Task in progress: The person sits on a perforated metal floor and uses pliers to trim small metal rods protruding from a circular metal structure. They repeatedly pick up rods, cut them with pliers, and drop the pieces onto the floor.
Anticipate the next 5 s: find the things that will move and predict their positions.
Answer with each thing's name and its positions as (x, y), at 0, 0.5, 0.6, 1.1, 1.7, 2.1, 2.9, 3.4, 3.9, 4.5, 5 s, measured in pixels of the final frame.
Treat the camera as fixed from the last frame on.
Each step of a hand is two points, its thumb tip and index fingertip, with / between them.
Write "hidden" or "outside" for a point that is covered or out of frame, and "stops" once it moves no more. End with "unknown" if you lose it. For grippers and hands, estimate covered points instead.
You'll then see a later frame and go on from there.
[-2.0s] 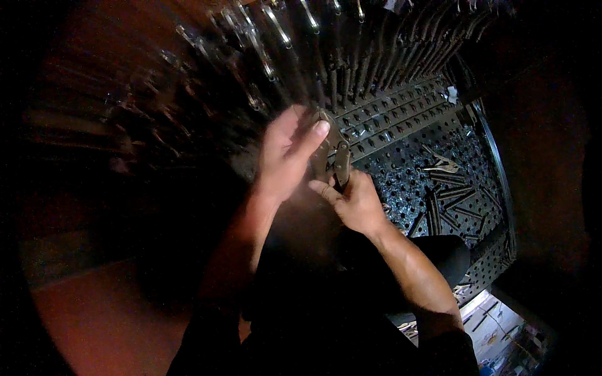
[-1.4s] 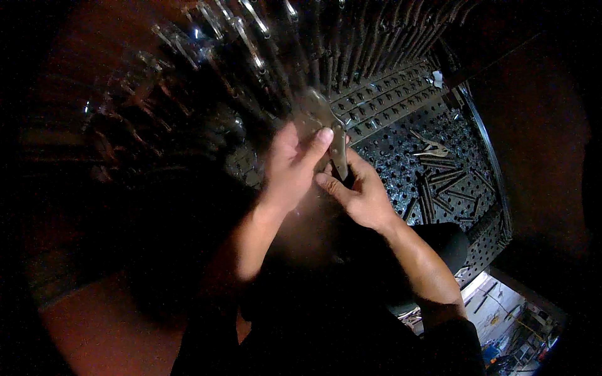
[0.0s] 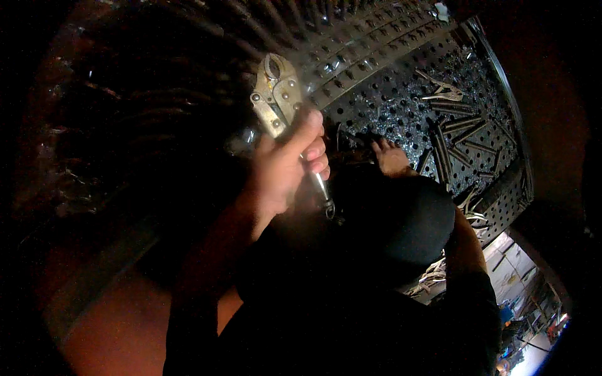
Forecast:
silver locking pliers with ring end: (287, 122) (324, 136) (325, 138) (320, 146) (331, 140) (323, 115) (301, 51) (291, 38) (295, 38) (288, 43) (283, 44)
dark metal locking pliers: hidden (401, 124) (392, 123) (370, 126) (380, 125) hidden hidden hidden hidden hidden hidden
left hand: (317, 113)/(318, 130) (342, 151)/(342, 132) (343, 158)/(343, 135) (323, 160)/(319, 151) (329, 156)/(327, 142) (334, 126)/(337, 116) (341, 77)/(320, 58) (223, 28)/(194, 12) outside outside outside
right hand: (378, 165)/(372, 143) (404, 149)/(389, 125) (395, 148)/(381, 131) (405, 150)/(385, 117) (384, 151)/(376, 124) (366, 152)/(368, 137) (303, 109)/(341, 37) (301, 105)/(291, 40) (303, 101)/(293, 52) (305, 106)/(296, 56) (300, 103)/(289, 57)

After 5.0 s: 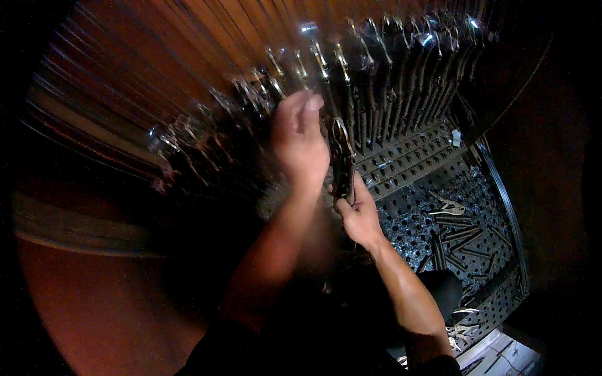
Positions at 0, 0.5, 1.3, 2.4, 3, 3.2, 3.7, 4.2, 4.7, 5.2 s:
silver locking pliers with ring end: (342, 160) (309, 165) (291, 166) (294, 168) (290, 159) (261, 147) (261, 136) (314, 148) (309, 150) (299, 159)
left hand: (312, 103)/(307, 96) (302, 124)/(308, 119) (302, 130)/(309, 126) (299, 131)/(307, 127) (335, 180)/(312, 136) (342, 185)/(324, 164) (338, 183)/(322, 164) (334, 177)/(320, 156) (335, 179)/(329, 171) (331, 164)/(320, 159)
right hand: (342, 202)/(343, 169) (333, 200)/(332, 171) (327, 197)/(328, 166) (320, 190)/(327, 170) (319, 191)/(326, 173) (318, 189)/(323, 173) (308, 186)/(317, 162) (321, 197)/(325, 183) (328, 195)/(330, 190) (400, 185)/(400, 176)

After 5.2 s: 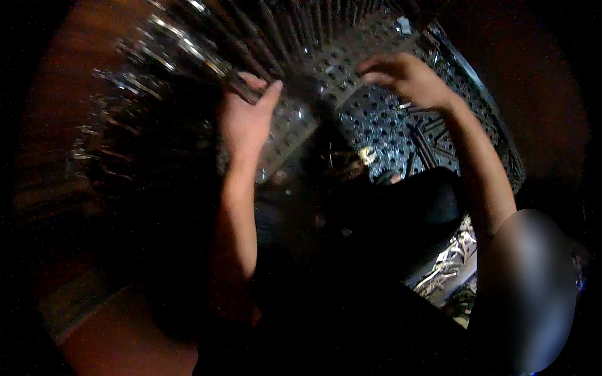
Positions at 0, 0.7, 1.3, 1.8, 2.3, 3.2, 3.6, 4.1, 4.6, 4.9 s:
silver locking pliers with ring end: (221, 70) (259, 54) outside stops
silver locking pliers with yellow mark: hidden hidden hidden hidden (367, 150) (357, 95) (294, 71) (274, 70) (311, 67) (334, 61)
left hand: (281, 86)/(266, 85) (274, 78)/(250, 68) (282, 84)/(252, 70) (278, 102)/(245, 83) (342, 156)/(331, 117) (377, 175)/(384, 155) (317, 85)/(350, 107) (315, 80)/(336, 124) (363, 122)/(359, 139) (361, 130)/(356, 142)
right hand: (372, 88)/(366, 78) (374, 165)/(375, 156) (375, 153)/(376, 143) (375, 160)/(375, 154) (389, 139)/(386, 131) (407, 148)/(398, 108) (375, 154)/(348, 123) (348, 137)/(324, 133) (377, 142)/(384, 156) (387, 144)/(393, 155)

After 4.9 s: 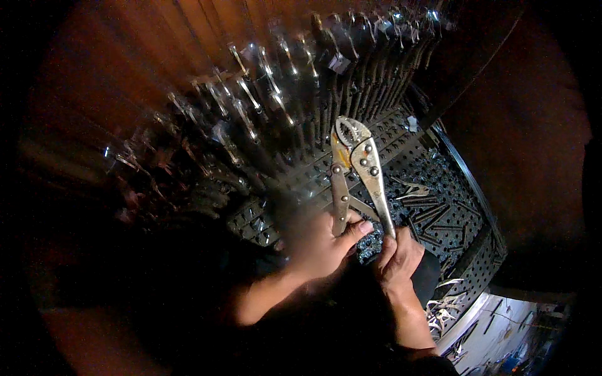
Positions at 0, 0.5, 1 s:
silver locking pliers with yellow mark: (357, 171) (329, 169) (327, 172)
left hand: (368, 224)/(362, 231) (362, 209)/(370, 204) (347, 188)/(361, 168)
right hand: (384, 234)/(386, 241) (375, 239)/(374, 245) (373, 232)/(363, 252)

